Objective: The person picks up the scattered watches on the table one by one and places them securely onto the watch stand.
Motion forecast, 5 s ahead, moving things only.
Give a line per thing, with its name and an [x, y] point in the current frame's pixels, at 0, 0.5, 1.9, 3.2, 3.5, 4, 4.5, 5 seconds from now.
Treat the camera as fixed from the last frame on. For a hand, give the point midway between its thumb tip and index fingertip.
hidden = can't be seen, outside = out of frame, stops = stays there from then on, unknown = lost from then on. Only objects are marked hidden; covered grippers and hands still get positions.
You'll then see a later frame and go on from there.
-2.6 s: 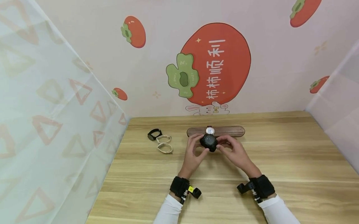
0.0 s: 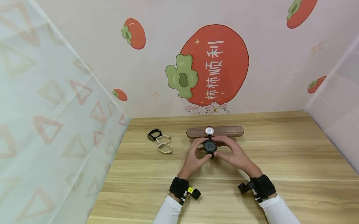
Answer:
chunky black sports watch: [210, 147] [206, 147] [195, 144] [186, 137] [186, 136] [186, 133] [189, 133] [189, 132]
left hand: [208, 147] [204, 147] [192, 143] [183, 138] [183, 136] [184, 134] [186, 132] [187, 132]
right hand: [211, 147] [229, 134] [235, 133] stops

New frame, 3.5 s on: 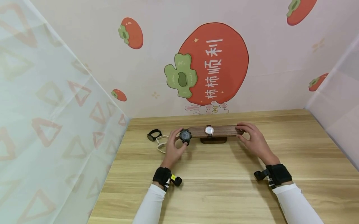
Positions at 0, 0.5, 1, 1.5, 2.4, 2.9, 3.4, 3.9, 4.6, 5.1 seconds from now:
chunky black sports watch: [185, 136] [186, 133] [189, 133] [189, 132] [192, 131] [195, 131] [197, 131] stops
left hand: [182, 136] [184, 134] [186, 132] [186, 132] [189, 132] [192, 131] [194, 131] [195, 131] [195, 131] [187, 137]

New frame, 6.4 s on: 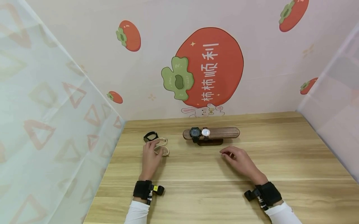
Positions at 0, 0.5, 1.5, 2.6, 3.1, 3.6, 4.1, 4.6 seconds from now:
cream watch with round white dial: [162, 151] [162, 151] [176, 155] [203, 157] [205, 156] [206, 153] stops
left hand: [159, 146] [157, 149] [172, 149] [201, 151] stops
right hand: [219, 155] [219, 155] [219, 156] [208, 151] stops

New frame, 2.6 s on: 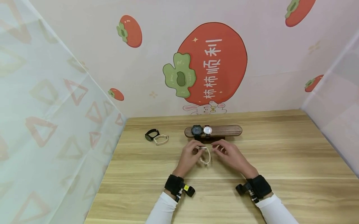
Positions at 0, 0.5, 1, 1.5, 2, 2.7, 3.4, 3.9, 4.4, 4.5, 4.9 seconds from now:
cream watch with round white dial: [205, 156] [207, 155] [208, 151] [209, 149] [209, 150] [207, 148] [209, 150] stops
left hand: [203, 149] [205, 149] [206, 149] [204, 149] [204, 149] [205, 150] [207, 151] [208, 152] [198, 144] [191, 140] [184, 134]

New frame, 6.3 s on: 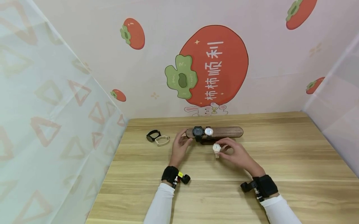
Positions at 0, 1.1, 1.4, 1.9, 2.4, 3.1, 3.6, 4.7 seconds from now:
cream watch with round white dial: [217, 149] [238, 140] [241, 140] [246, 137] [246, 134] [243, 131] [242, 131] [240, 131]
right hand: [214, 150] [236, 141] [240, 141] [245, 139] [245, 135] [241, 131] stops

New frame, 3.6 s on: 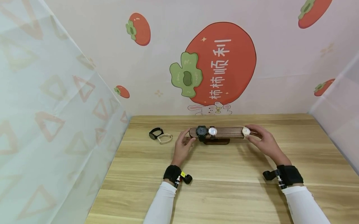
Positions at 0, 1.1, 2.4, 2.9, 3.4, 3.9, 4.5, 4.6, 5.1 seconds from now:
cream watch with round white dial: [246, 132] [244, 132] [242, 132] [241, 131] [240, 131] [239, 131] [237, 131] [236, 131] [234, 131]
right hand: [244, 132] [243, 132] [240, 132] [239, 131] [238, 131] [236, 132] [235, 132] stops

